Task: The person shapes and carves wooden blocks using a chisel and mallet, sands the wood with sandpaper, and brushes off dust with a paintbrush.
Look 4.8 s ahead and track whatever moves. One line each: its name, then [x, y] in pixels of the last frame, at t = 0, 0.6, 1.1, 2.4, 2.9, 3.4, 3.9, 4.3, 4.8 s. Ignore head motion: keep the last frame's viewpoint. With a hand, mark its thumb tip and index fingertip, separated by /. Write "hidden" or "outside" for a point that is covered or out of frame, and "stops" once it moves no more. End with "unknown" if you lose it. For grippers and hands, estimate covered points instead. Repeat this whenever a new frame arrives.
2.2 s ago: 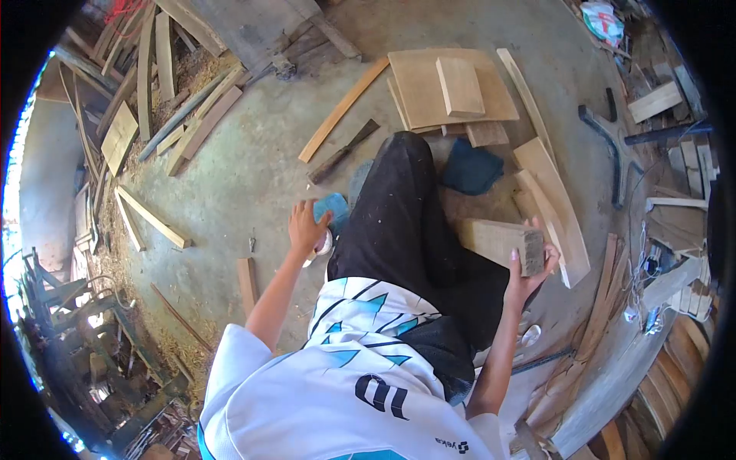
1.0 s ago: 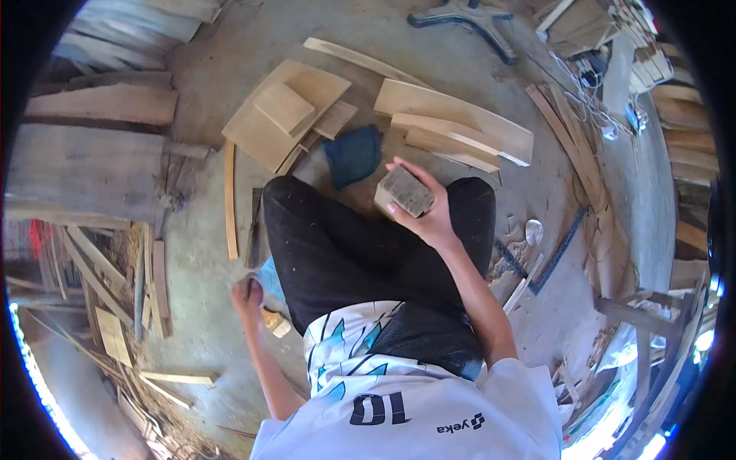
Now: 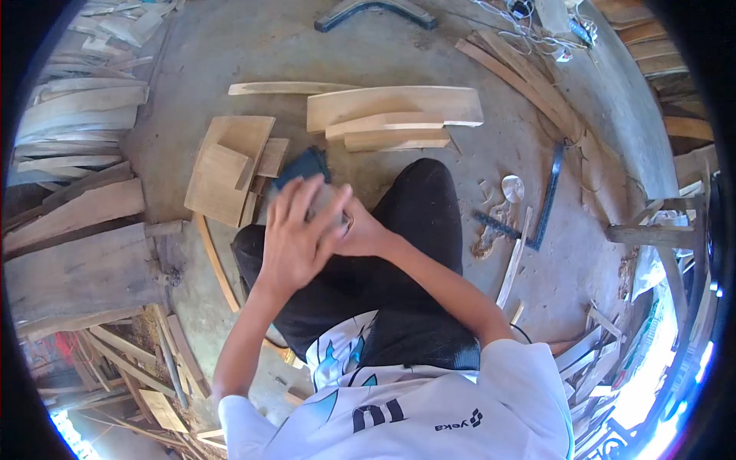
thick wooden block: [335, 219] [326, 211] [318, 206] [351, 199] [381, 198] [386, 198] [370, 203] [357, 205] [365, 200]
round sanding disc: [321, 207] [322, 206] [284, 199] [354, 188] [349, 200] [354, 199] [361, 199] [362, 198] [345, 196]
left hand: [341, 231]/[348, 193] [348, 230]/[354, 192] [288, 186]/[292, 160] [363, 199]/[368, 170] [364, 191]/[365, 173] [369, 185]/[364, 172] [390, 208]/[378, 180] [383, 205]/[378, 179] [362, 192]/[345, 175]
right hand: [318, 248]/[308, 203] [322, 251]/[315, 196] [310, 232]/[304, 186] [404, 156]/[399, 169] [429, 159]/[418, 171] [438, 165]/[427, 174] [425, 168]/[413, 180] [416, 166]/[407, 179] [380, 179]/[391, 171]

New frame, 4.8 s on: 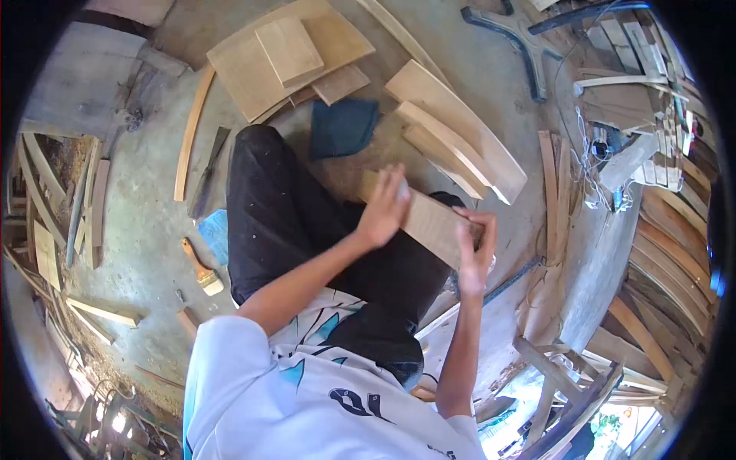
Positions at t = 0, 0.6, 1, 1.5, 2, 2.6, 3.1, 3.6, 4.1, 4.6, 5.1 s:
thick wooden block: [428, 223] [410, 216] [394, 218] [418, 234] [423, 221] [395, 236] [400, 247] [371, 229] [406, 246] [405, 246] [398, 233]
round sanding disc: [401, 195] [429, 211] [448, 244] [413, 220] [402, 216] [389, 212] [408, 231] [433, 257] [404, 230] [383, 211] [368, 197]
left hand: [408, 196]/[402, 167] [425, 214]/[439, 189] [444, 246]/[458, 222] [415, 226]/[423, 205] [388, 183]/[388, 171] [387, 194]/[408, 199] [411, 212]/[418, 205] [429, 265]/[443, 240] [394, 207]/[396, 195] [412, 216]/[415, 201] [377, 199]/[371, 190]
right hand: [459, 223]/[468, 221] [422, 238]/[456, 207] [425, 263]/[453, 239] [437, 263]/[461, 245] [439, 247]/[465, 223] [397, 283]/[426, 211] [475, 248]/[488, 210] [481, 257]/[493, 206] [484, 260]/[504, 217] [478, 257]/[501, 213] [398, 244]/[491, 205]

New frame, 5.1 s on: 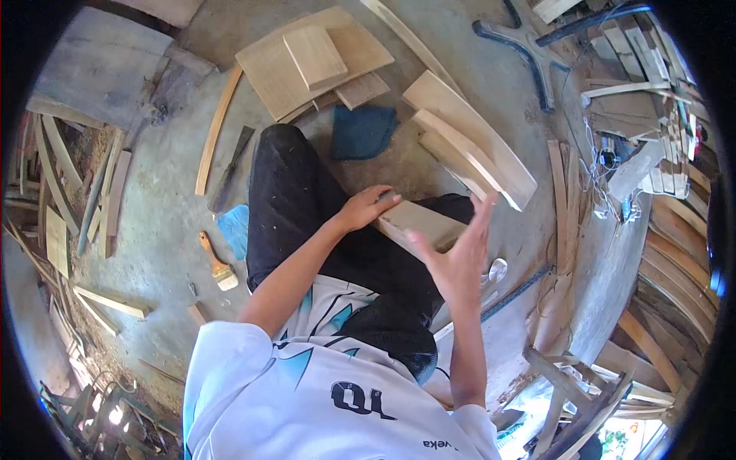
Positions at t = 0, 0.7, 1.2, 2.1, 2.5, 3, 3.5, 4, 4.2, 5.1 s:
thick wooden block: [416, 227] [394, 209] [415, 212] [417, 233] [422, 232] [421, 231] [438, 232] [417, 207] [442, 220] [424, 218]
round sanding disc: [386, 197] [390, 189] [394, 180] [408, 197] [401, 193] [404, 192] [408, 192] [457, 230] [408, 192] [390, 186]
left hand: [395, 198]/[389, 191] [357, 157]/[364, 164] [405, 185]/[404, 161] [410, 192]/[412, 191] [399, 189]/[404, 186] [396, 181]/[388, 187] [410, 180]/[409, 184] [452, 239]/[464, 197] [411, 193]/[414, 174] [382, 169]/[404, 169]
right hand: [418, 229]/[503, 193] [404, 233]/[420, 154] [425, 211]/[468, 168] [465, 229]/[460, 231] [475, 235]/[470, 236] [476, 236]/[468, 235] [480, 230]/[463, 215] [461, 219]/[468, 203] [456, 220]/[479, 200] [412, 234]/[458, 187]

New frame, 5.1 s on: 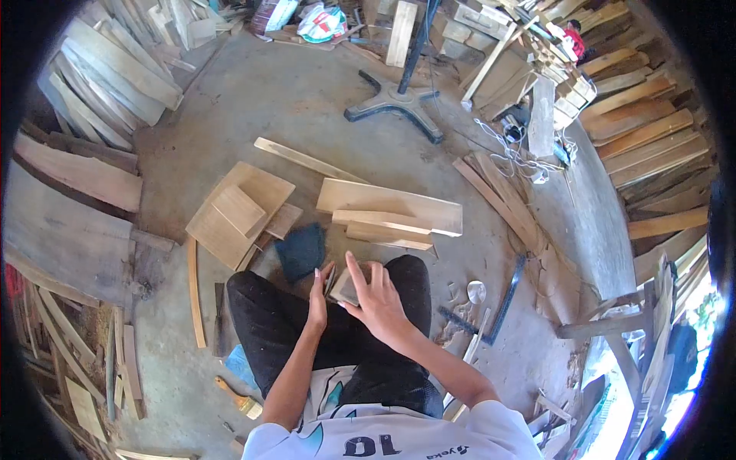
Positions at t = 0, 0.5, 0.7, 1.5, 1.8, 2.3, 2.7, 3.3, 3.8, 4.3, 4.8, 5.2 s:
thick wooden block: [346, 286] [353, 289] [351, 291] [356, 288] [360, 265] [370, 274] [383, 282] [375, 286] [376, 291] [365, 280] hidden hidden
round sanding disc: [329, 279] [336, 273] [335, 270] [348, 274] [351, 267] [355, 274] [364, 278] [356, 279] [357, 286] [348, 289] [352, 276] [353, 263]
left hand: [315, 271]/[334, 263] [325, 267]/[341, 257] [332, 277]/[334, 253] [338, 274]/[349, 253] [349, 269]/[345, 255] [343, 274]/[353, 259] [354, 280]/[361, 265] [351, 280]/[359, 270] [351, 287]/[357, 276] [344, 307]/[346, 278] [367, 298]/[367, 272] [368, 285]/[368, 259]
right hand: [349, 302]/[351, 253] [360, 304]/[363, 271] [348, 308]/[365, 279] [352, 291]/[361, 260] [350, 264]/[372, 253] [354, 287]/[379, 252] [364, 297]/[399, 261] [364, 301]/[388, 259] [373, 307]/[391, 261] [344, 297]/[365, 261] [338, 291]/[345, 260] [334, 296]/[338, 261]

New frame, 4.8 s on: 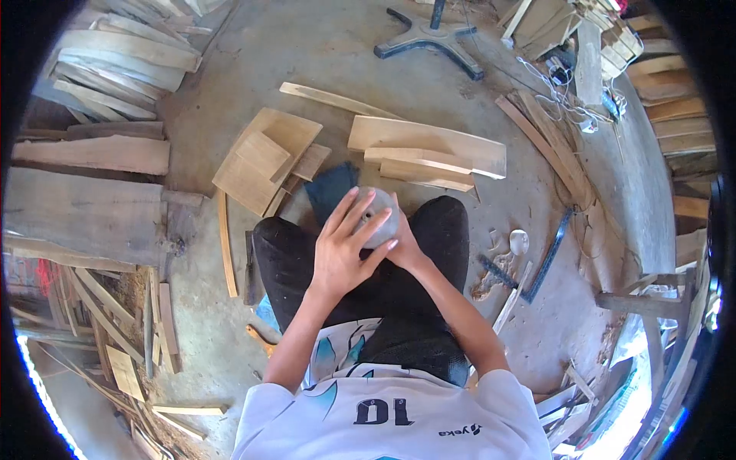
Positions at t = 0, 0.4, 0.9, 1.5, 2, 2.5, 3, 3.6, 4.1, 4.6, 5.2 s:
thick wooden block: hidden hidden hidden [320, 188] [395, 197] [383, 199] [384, 190] [343, 196] hidden hidden hidden
round sanding disc: [371, 217] [373, 203] [380, 225] [238, 224] [291, 259] [296, 259] [296, 257] [348, 225] [341, 213] [345, 209] [354, 202]
left hand: [389, 243]/[389, 213] [390, 228]/[390, 197] [400, 256]/[397, 220] [246, 229]/[236, 210] [290, 265]/[290, 251] [293, 262]/[296, 251] [294, 262]/[298, 250] [372, 252]/[364, 220] [366, 233]/[355, 206] [370, 232]/[360, 202] [377, 224]/[368, 194]
right hand: [361, 235]/[371, 200] [356, 240]/[360, 201] [363, 241]/[365, 212] [378, 202]/[378, 158] [406, 186]/[403, 175] [400, 194]/[356, 175] [369, 183]/[400, 124] [340, 230]/[346, 188] [344, 229]/[350, 199] [348, 228]/[351, 195] [351, 220]/[355, 189]

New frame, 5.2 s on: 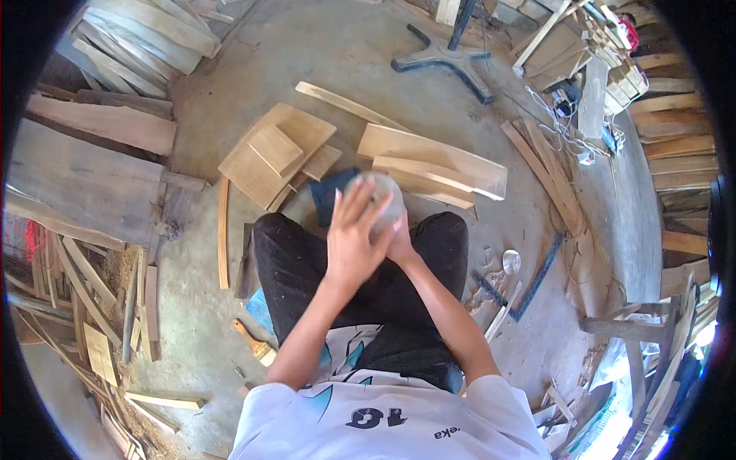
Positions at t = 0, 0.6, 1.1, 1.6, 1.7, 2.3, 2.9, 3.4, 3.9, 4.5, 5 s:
thick wooden block: hidden hidden [373, 193] [384, 214] [386, 213] [402, 222] [391, 226] [386, 234] [377, 228] [380, 235] [383, 231]
round sanding disc: [374, 201] [381, 211] [357, 227] [255, 187] [257, 180] stops
wide chisel with wooden handle: [243, 260] [243, 260] [243, 260] [243, 260] [243, 260] [243, 260] [234, 256] [230, 248] [283, 240] [396, 249] [429, 293]
left hand: [393, 224]/[389, 195] [395, 240]/[397, 210] [374, 258]/[372, 223] [236, 189]/[250, 189] [243, 185]/[251, 186] [241, 256]/[234, 256] [239, 280]/[231, 282] [233, 240]/[229, 241] [262, 228]/[262, 228] [424, 294]/[378, 257] [454, 329]/[452, 305]
right hand: [365, 220]/[372, 191] [378, 213]/[380, 187] [369, 202]/[369, 191] [369, 228]/[394, 194] [371, 228]/[397, 193] [399, 229]/[432, 198] [391, 237]/[412, 194] [379, 247]/[389, 213] [367, 248]/[374, 215] [369, 258]/[376, 214] [374, 246]/[380, 205]

